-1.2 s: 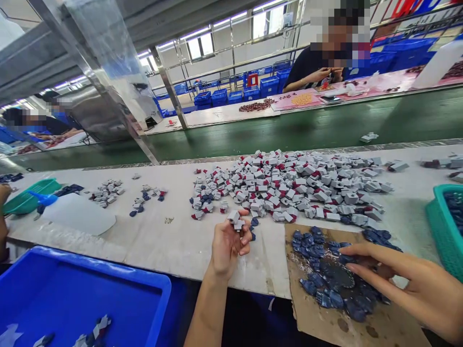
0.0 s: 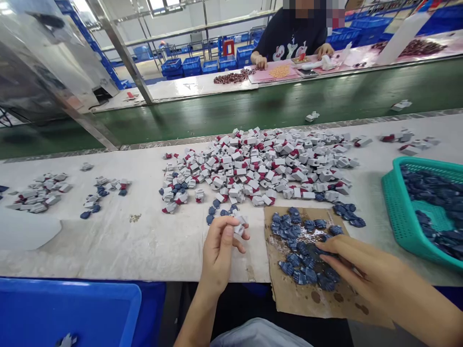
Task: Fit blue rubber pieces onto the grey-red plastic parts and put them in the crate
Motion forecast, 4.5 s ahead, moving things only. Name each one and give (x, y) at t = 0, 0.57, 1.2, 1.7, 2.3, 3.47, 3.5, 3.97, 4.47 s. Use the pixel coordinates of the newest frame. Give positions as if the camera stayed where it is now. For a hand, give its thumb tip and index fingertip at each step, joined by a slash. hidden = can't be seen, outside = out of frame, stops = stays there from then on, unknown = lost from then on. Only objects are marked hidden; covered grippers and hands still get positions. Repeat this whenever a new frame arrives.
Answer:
grey-red plastic part: (238, 226) (262, 235) (278, 249) (281, 249) (279, 243) (261, 247) (263, 245) (255, 240) (247, 235)
blue rubber piece: hidden (320, 243) (294, 248) (295, 249) hidden hidden hidden hidden hidden
left hand: (233, 226)/(239, 225) (270, 241)/(261, 231) (292, 258)/(279, 245) (296, 255)/(279, 250) (294, 239)/(282, 238) (278, 245)/(274, 241) (278, 246)/(272, 240) unknown
right hand: (328, 258)/(319, 252) (328, 251)/(321, 240) (297, 251)/(296, 255) (292, 254)/(296, 259) (310, 204)/(290, 217) unknown

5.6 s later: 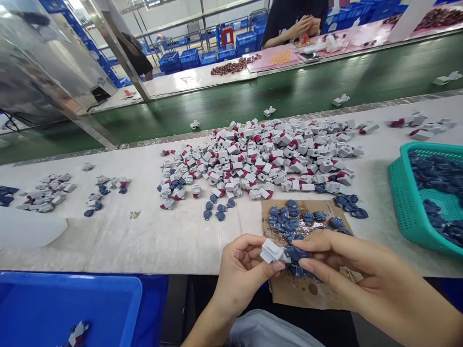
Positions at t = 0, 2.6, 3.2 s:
grey-red plastic part: (195, 125) (229, 141) (244, 229)
left hand: (290, 267)/(274, 246) (234, 131)/(231, 140) (259, 233)/(248, 221)
right hand: (300, 258)/(292, 254) (328, 239)/(310, 235) (318, 242)/(320, 247)

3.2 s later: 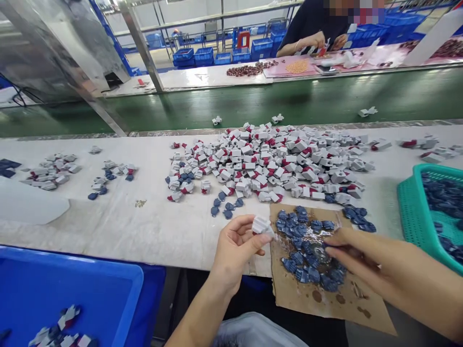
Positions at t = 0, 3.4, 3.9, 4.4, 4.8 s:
grey-red plastic part: (278, 119) hidden hidden (246, 154) (261, 159)
left hand: (275, 233)/(261, 220) (217, 120)/(215, 117) (236, 126)/(239, 112) (253, 132)/(251, 149) (282, 156)/(265, 157)

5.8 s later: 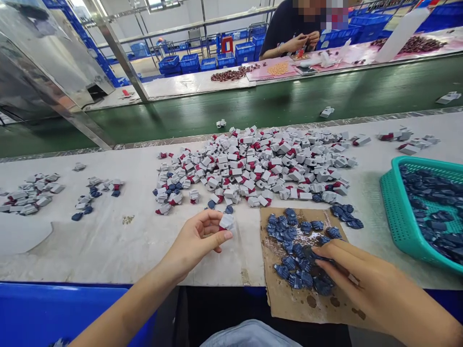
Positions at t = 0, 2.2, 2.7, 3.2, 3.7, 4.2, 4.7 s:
grey-red plastic part: (221, 123) (221, 123) (182, 94) (229, 157) (259, 219) (247, 237) (271, 251)

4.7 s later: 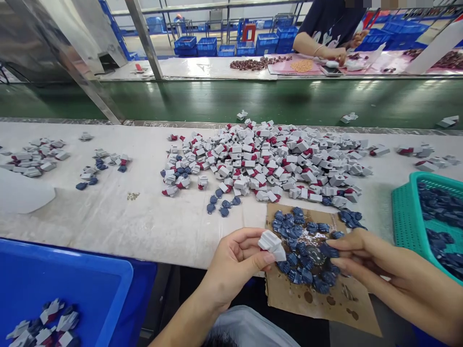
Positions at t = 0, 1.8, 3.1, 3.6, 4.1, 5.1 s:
grey-red plastic part: (242, 115) (242, 115) hidden (258, 130) (257, 207) (255, 233)

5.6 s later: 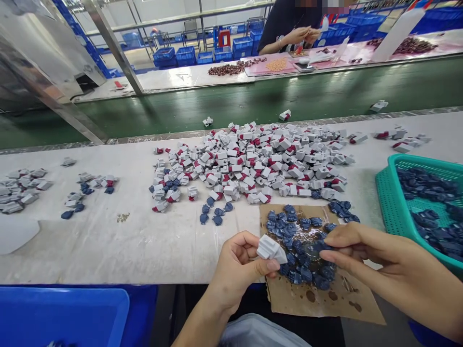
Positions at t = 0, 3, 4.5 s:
grey-red plastic part: (208, 121) (199, 142) (270, 254)
left hand: (288, 266)/(266, 255) (182, 119)/(200, 137) (295, 278)/(272, 251)
right hand: (320, 254)/(327, 256) (328, 233)/(309, 214) (296, 259)/(301, 254)

